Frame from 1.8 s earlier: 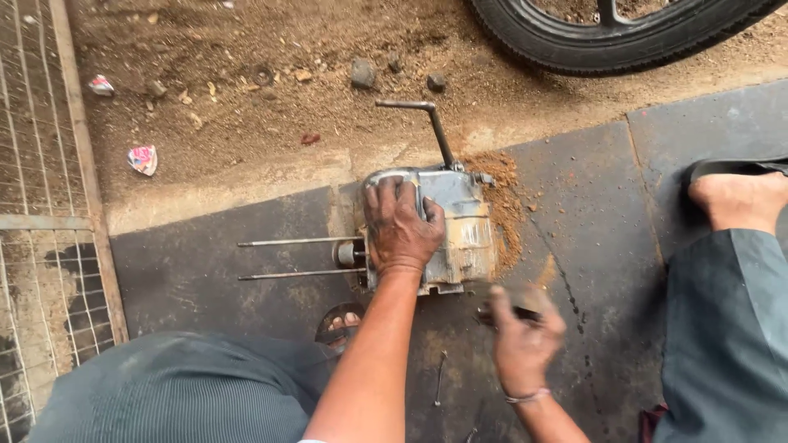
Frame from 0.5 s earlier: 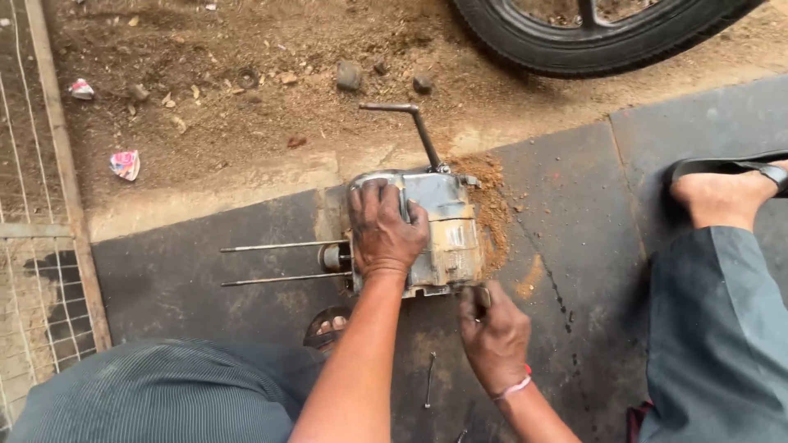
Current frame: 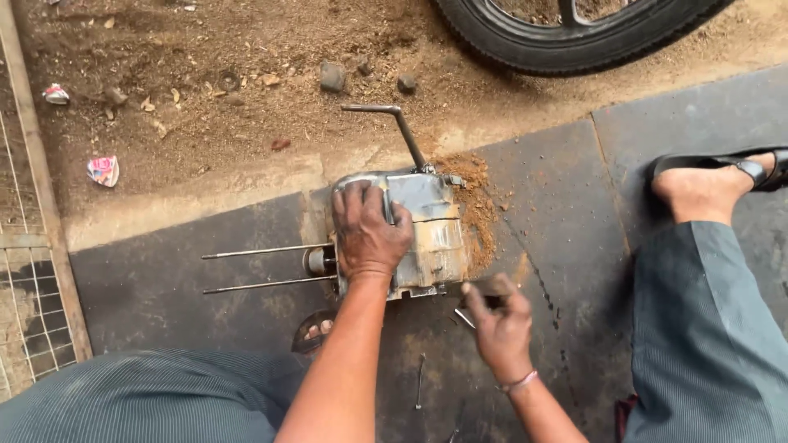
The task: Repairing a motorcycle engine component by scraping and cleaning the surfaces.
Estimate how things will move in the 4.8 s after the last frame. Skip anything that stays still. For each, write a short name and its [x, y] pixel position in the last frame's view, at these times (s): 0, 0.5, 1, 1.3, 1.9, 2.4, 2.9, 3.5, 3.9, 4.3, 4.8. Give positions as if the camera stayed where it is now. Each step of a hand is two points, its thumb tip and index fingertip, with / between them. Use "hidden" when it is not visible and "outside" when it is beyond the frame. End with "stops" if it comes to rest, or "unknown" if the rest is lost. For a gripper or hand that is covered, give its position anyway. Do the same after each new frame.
metal engine crankcase with long studs: [400, 234] [404, 245] [406, 245] [413, 244] [408, 243] stops
flat metal scraper blade: [483, 298] [521, 289] [483, 279] [508, 268] [478, 279] [472, 280] [471, 280] [521, 279] [466, 287] [463, 276] [473, 286]
left hand: [392, 206]/[379, 199] [389, 213]/[377, 203] [387, 213]/[376, 204] stops
right hand: [472, 285]/[486, 284] [502, 280]/[506, 285] [480, 273]/[482, 273] [490, 267]/[489, 268] [476, 282]/[476, 277] [473, 281]/[473, 273] [469, 282]/[471, 278] [505, 275]/[516, 274] [472, 294]/[473, 274] [462, 290]/[459, 281] [470, 286]/[467, 282]

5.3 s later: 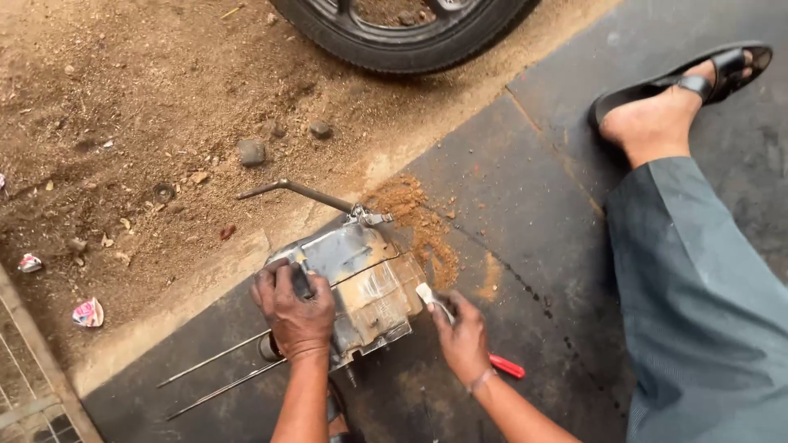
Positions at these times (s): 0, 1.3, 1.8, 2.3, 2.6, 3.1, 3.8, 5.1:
metal engine crankcase with long studs: [343, 290] [346, 286] [344, 286] [340, 311] [342, 312] [337, 292] stops
flat metal scraper blade: [432, 302] [433, 295] [440, 287] [441, 298] [421, 297] [417, 270] [411, 278] [411, 263]
left hand: [309, 274]/[298, 267] [314, 276]/[302, 271] [317, 278]/[297, 269] [310, 283]/[301, 275] [317, 291]/[307, 284] [314, 282]/[299, 275] stops
right hand: [431, 302]/[435, 295] [430, 300]/[432, 288] [433, 307]/[435, 290] [427, 293]/[431, 283] [422, 288]/[421, 280] [415, 281]/[416, 265] [416, 291]/[408, 278] [414, 261]/[407, 256]

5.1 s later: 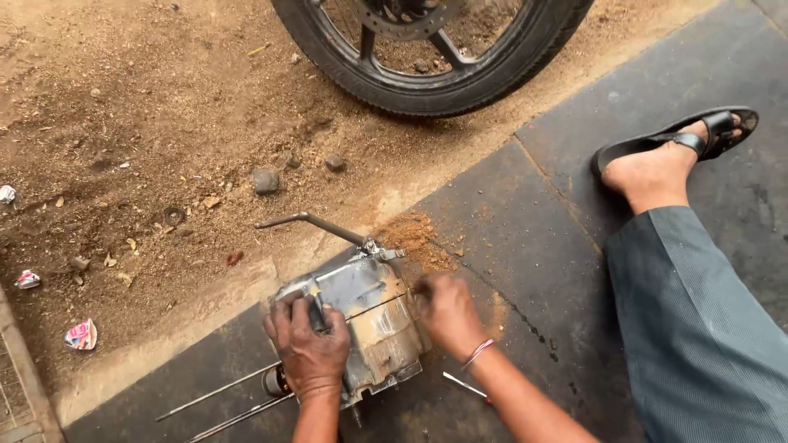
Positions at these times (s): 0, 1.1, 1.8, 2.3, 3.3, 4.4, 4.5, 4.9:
flat metal scraper blade: [420, 295] [436, 332] [428, 310] [443, 307] [434, 334] [436, 338] [436, 328] [441, 347]
right hand: [423, 294]/[416, 289] [439, 331]/[429, 312] [454, 332]/[439, 319] [441, 313]/[435, 304] [438, 341]/[437, 323] [442, 348]/[430, 323] [446, 351]/[433, 325] [447, 364]/[435, 336]

